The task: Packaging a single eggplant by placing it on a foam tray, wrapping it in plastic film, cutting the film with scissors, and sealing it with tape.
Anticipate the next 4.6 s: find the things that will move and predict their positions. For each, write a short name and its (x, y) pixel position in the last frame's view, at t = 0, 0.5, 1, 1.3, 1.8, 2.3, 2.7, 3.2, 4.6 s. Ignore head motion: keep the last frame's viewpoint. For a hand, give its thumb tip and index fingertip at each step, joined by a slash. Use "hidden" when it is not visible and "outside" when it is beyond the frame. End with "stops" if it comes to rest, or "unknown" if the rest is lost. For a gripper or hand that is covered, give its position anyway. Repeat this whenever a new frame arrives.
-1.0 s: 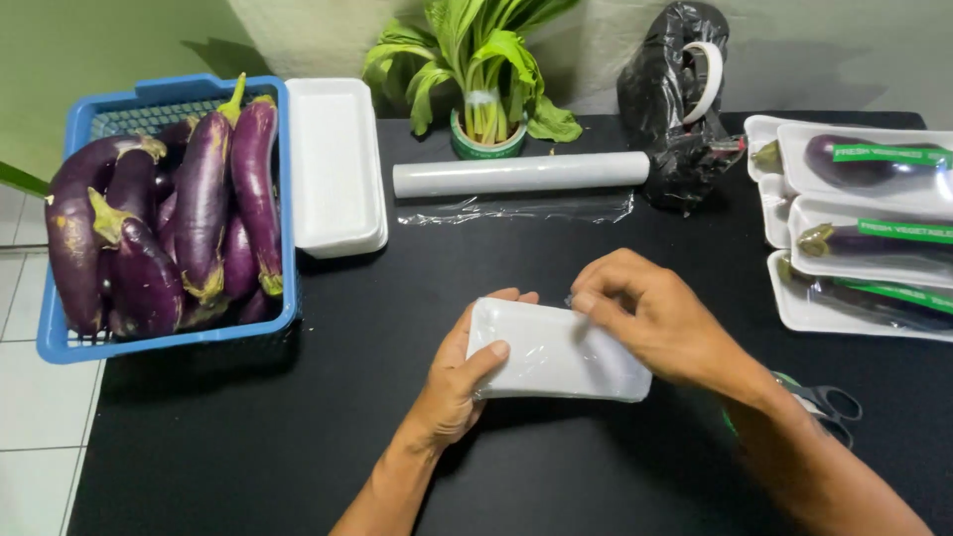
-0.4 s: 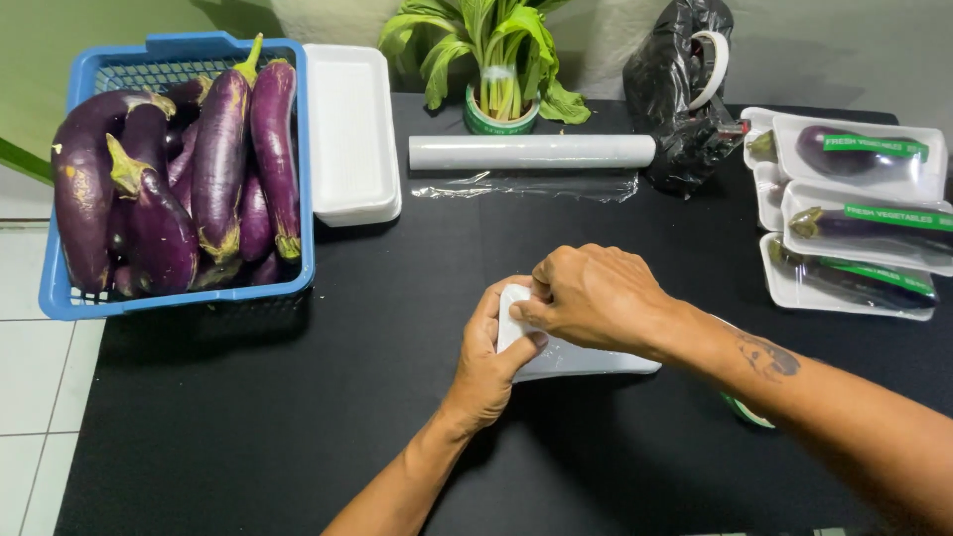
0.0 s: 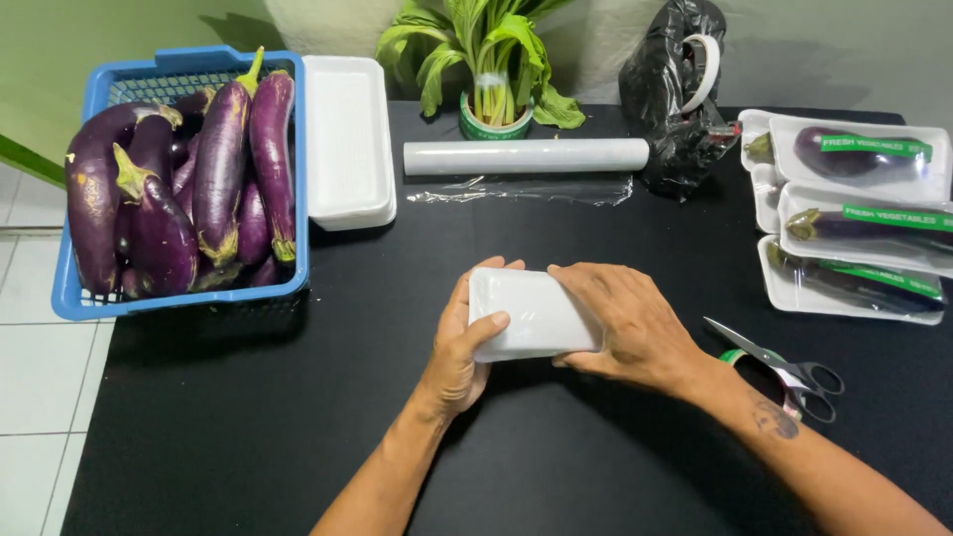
film-wrapped white foam tray: (536, 314) (547, 320) (542, 314) (542, 314) (547, 316) (548, 333) (543, 344) (520, 318) (520, 339)
piece of clear tape: hidden (746, 114) (719, 125) (712, 135) (610, 240) (491, 306) (492, 323) hidden hidden
left hand: (508, 318)/(500, 265) (536, 341)/(517, 262) (531, 331)/(511, 261) (533, 330)/(510, 262) (539, 336)/(519, 262) (560, 361)/(538, 297) (559, 369)/(528, 281) (529, 359)/(505, 260) (529, 324)/(560, 324)
right hand: (562, 359)/(553, 279) (766, 127)/(766, 112) (723, 133)/(724, 151) (716, 141)/(719, 155) (618, 244)/(617, 248) (485, 312)/(524, 336) (492, 329)/(538, 344) (536, 392)/(552, 284) (712, 138)/(718, 153)

